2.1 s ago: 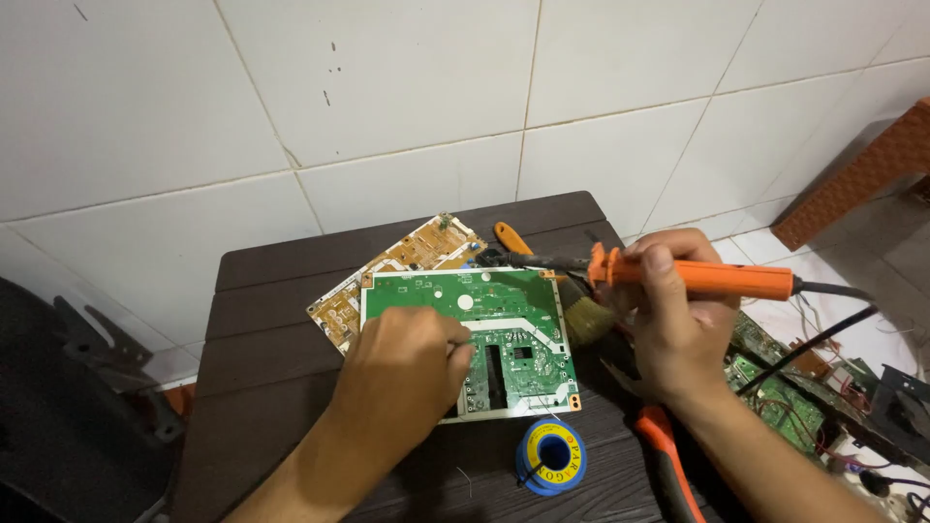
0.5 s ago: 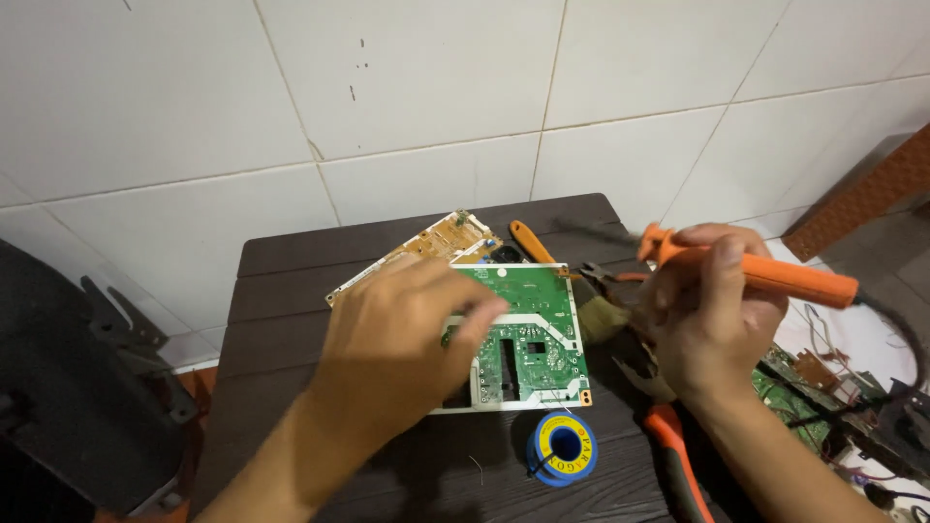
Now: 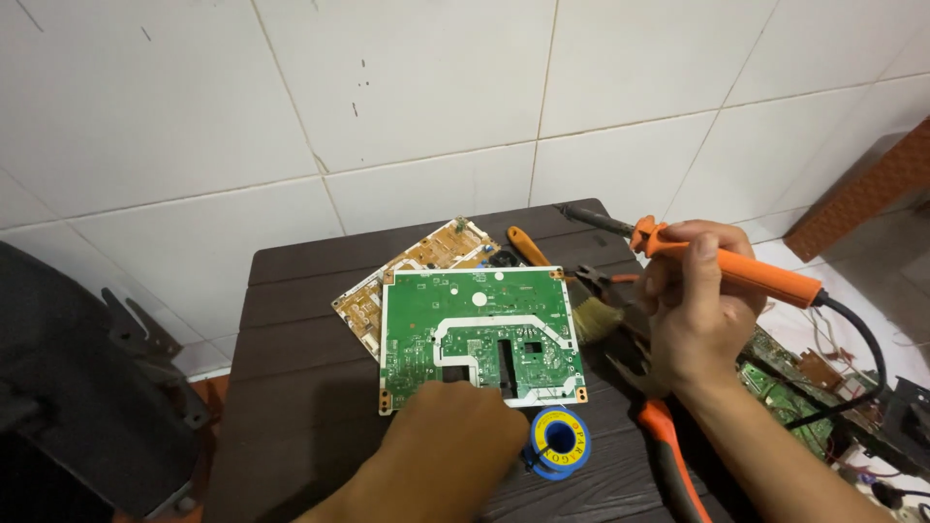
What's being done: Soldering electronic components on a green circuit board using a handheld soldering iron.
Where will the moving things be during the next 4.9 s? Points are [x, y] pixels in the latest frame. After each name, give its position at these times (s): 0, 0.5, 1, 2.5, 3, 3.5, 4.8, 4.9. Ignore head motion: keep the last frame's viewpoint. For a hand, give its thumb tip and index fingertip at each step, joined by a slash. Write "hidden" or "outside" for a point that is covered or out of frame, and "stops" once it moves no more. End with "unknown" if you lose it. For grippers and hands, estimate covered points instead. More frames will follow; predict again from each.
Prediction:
orange soldering iron: [686, 251] [683, 250] [653, 264] [612, 295] stops
left hand: [474, 445]/[485, 456] [480, 486]/[479, 459] [441, 289]/[457, 278] [448, 309]/[453, 305] stops
right hand: [707, 235]/[678, 243] [705, 235]/[673, 242] [663, 247]/[634, 247] [609, 280]/[585, 286] stops

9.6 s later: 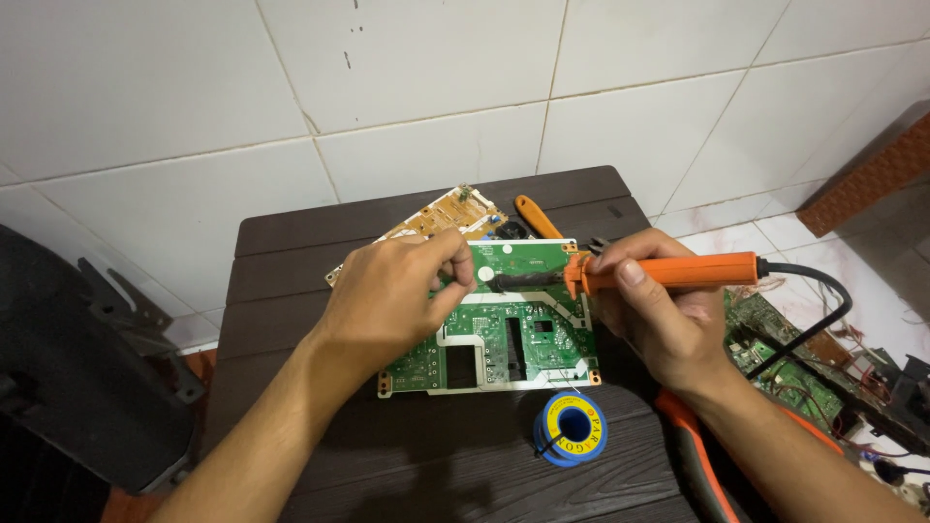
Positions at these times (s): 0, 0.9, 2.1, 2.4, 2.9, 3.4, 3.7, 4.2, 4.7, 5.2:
short piece of solder wire: [477, 285] [476, 284] [490, 419] [495, 460] [495, 469] stops
left hand: [455, 289]/[456, 287] [455, 286]/[455, 284] [466, 406]/[483, 417] [470, 436]/[487, 447] [497, 317]/[480, 289] [435, 236]/[450, 260] [411, 262]/[435, 256] [473, 328]/[480, 318] [475, 324]/[477, 322] [473, 321]/[473, 322]

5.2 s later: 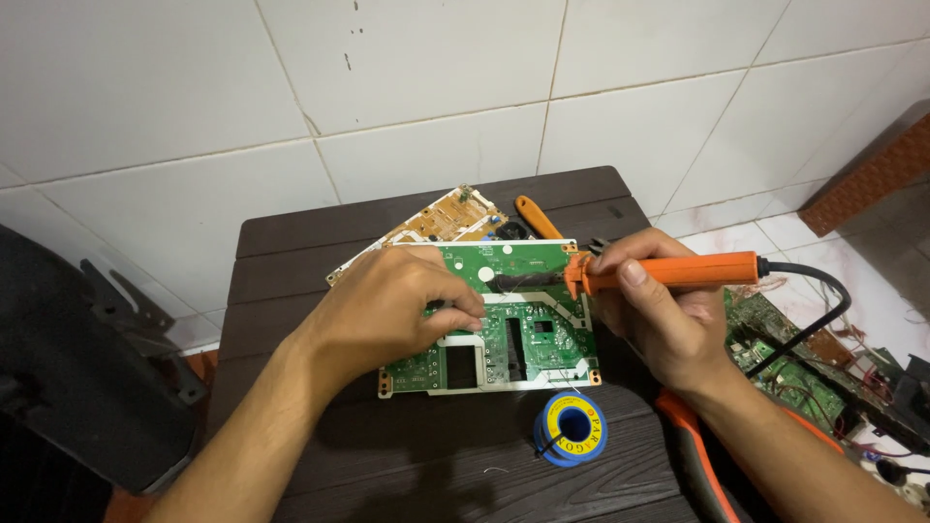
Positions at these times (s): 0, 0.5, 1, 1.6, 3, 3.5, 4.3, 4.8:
right hand: [626, 265]/[594, 266] [625, 265]/[592, 268] [626, 264]/[598, 267] [625, 265]/[595, 265] [637, 257]/[604, 257] [624, 262]/[595, 263] [628, 259]/[597, 263] [639, 253]/[610, 256]

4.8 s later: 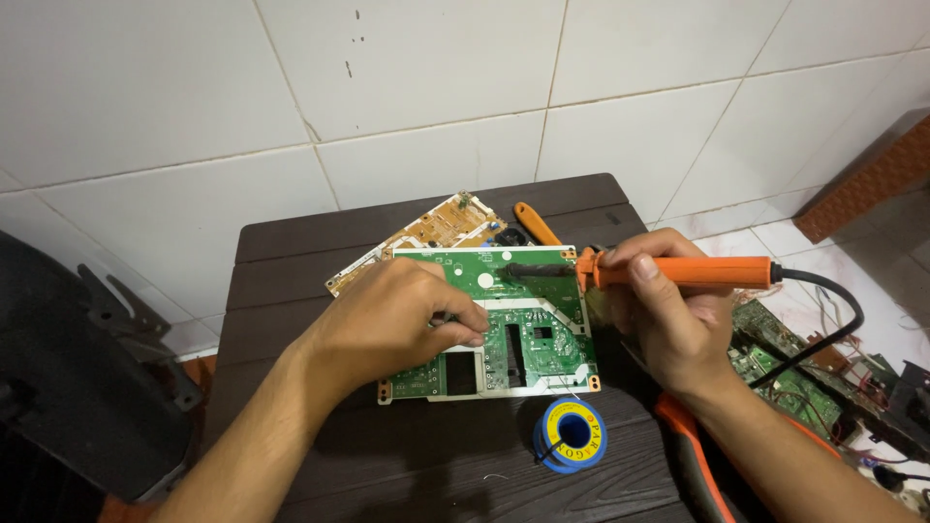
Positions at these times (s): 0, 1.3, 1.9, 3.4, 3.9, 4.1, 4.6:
orange soldering iron: [636, 270] [627, 269] [638, 256] [646, 254] stops
left hand: [470, 336]/[479, 334] [469, 335]/[480, 332] [471, 340]/[482, 336] [479, 360]/[479, 348] [547, 454]/[509, 448] [464, 477]/[458, 476] [505, 469]/[499, 484]
right hand: [638, 260]/[609, 263] [623, 256]/[596, 258] [639, 246]/[624, 242] [649, 243]/[630, 238] [650, 242]/[635, 249] stops

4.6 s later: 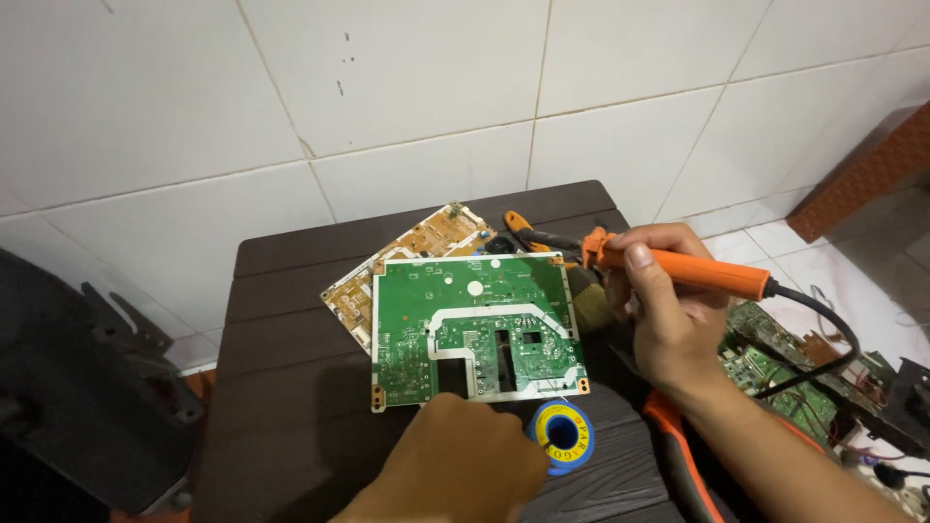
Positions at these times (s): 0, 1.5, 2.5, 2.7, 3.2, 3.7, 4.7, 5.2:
orange soldering iron: [634, 256] [627, 275] [615, 286] [614, 287] stops
short piece of solder wire: hidden [471, 278] [469, 272] [469, 272] [475, 288] [480, 311] [475, 305] [473, 303]
left hand: [500, 474]/[495, 489] [455, 273]/[459, 270] [450, 272]/[459, 270] [450, 270]/[458, 266] [457, 285]/[471, 283] [467, 308]/[475, 318] [462, 303]/[468, 315] [460, 301]/[460, 311]
right hand: [636, 248]/[620, 252] [630, 264]/[608, 266] [610, 282]/[586, 278] [609, 283]/[586, 280] [604, 281]/[581, 279] stops

